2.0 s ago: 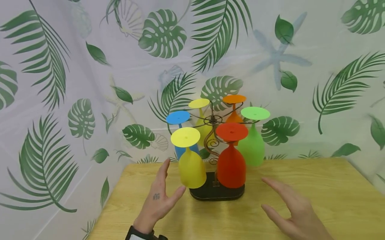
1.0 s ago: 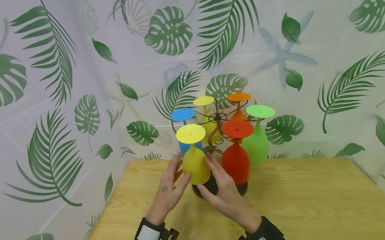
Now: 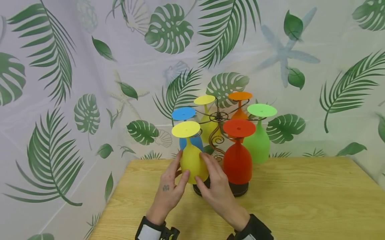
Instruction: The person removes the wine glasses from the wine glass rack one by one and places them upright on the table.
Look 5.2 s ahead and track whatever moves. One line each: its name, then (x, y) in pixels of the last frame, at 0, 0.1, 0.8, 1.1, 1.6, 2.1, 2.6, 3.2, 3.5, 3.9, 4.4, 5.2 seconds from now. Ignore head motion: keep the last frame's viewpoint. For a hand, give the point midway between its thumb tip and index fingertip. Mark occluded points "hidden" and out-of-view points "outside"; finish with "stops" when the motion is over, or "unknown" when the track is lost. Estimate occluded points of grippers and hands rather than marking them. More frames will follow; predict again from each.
yellow plastic wine glass: (192, 157) (192, 157) (197, 155) (198, 154) (202, 154) (204, 156) (202, 159) (201, 163) (202, 166) (202, 170) (204, 174) (203, 182)
left hand: (193, 156) (193, 156) (198, 153) (199, 153) (203, 153) (204, 154) (204, 157) (203, 163) (204, 166) (204, 169) (206, 172) (205, 177)
right hand: (203, 161) (203, 161) (207, 159) (208, 159) (211, 159) (212, 162) (212, 165) (211, 169) (212, 172) (212, 174) (214, 180) (212, 179)

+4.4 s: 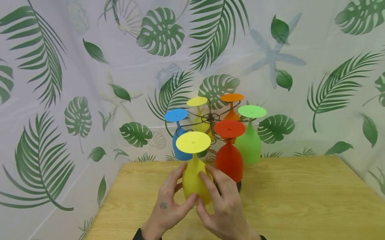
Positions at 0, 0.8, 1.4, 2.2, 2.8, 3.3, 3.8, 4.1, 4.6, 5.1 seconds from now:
yellow plastic wine glass: (197, 174) (196, 182) (199, 185) (204, 188) (206, 190) (214, 192) (217, 194) (217, 195) (214, 198) (214, 202)
left hand: (199, 173) (197, 178) (199, 180) (196, 186) (193, 185) (192, 182) (194, 180) (194, 182) (202, 183) (206, 185)
right hand: (206, 179) (204, 179) (206, 185) (212, 187) (212, 190) (217, 190) (221, 191) (221, 191) stops

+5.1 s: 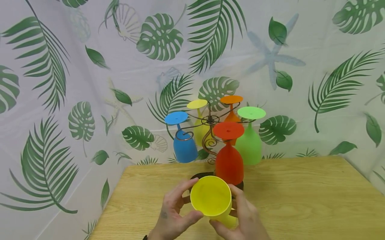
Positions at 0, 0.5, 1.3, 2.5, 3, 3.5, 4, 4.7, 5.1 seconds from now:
yellow plastic wine glass: (214, 203) (215, 207) (213, 210) stops
left hand: (206, 186) (209, 188) (209, 189) (210, 192) (210, 190) (210, 190) (202, 181) (210, 161) (217, 158)
right hand: (220, 195) (219, 197) (217, 198) (218, 201) (219, 199) (218, 200) (224, 200) (240, 165) (235, 158)

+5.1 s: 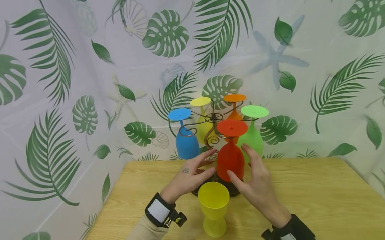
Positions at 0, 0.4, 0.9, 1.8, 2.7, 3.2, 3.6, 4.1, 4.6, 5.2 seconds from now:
red plastic wine glass: (230, 155) (232, 156) (233, 158) (227, 162) (227, 159) (227, 157) (231, 155) (236, 158) (239, 163) (238, 169)
left hand: (219, 155) (224, 157) (225, 159) (219, 161) (220, 158) (221, 157) (225, 155) (229, 158) (232, 163) (237, 169)
right hand: (237, 155) (234, 155) (235, 158) (230, 162) (229, 157) (229, 155) (234, 154) (239, 156) (242, 162) (242, 165)

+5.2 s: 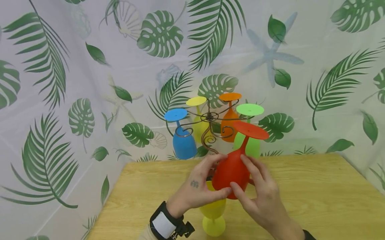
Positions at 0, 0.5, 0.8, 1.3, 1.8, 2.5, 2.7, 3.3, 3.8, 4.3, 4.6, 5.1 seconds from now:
red plastic wine glass: (234, 167) (232, 171) (235, 175) (242, 175) (244, 179) (243, 186) (243, 190) (242, 196) (240, 199) (239, 200) (238, 202) (238, 203)
left hand: (233, 167) (230, 169) (230, 169) (230, 172) (233, 173) (237, 175) (237, 177) (238, 180) (238, 183) stops
right hand: (238, 164) (240, 174) (236, 182) (240, 179) (248, 178) (248, 180) (248, 183) (247, 187) (245, 189) (245, 191) stops

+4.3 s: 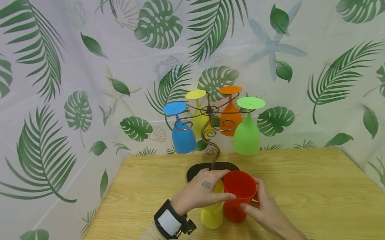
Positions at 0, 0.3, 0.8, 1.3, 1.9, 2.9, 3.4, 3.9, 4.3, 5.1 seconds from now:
left hand: (237, 179) (237, 179) (237, 179) (237, 179) (231, 160) (243, 135) (244, 137) (239, 137) (236, 136) (236, 134)
right hand: (244, 186) (243, 186) (243, 186) (244, 186) (262, 155) (250, 129) (252, 131) (248, 133) (244, 131) (243, 127)

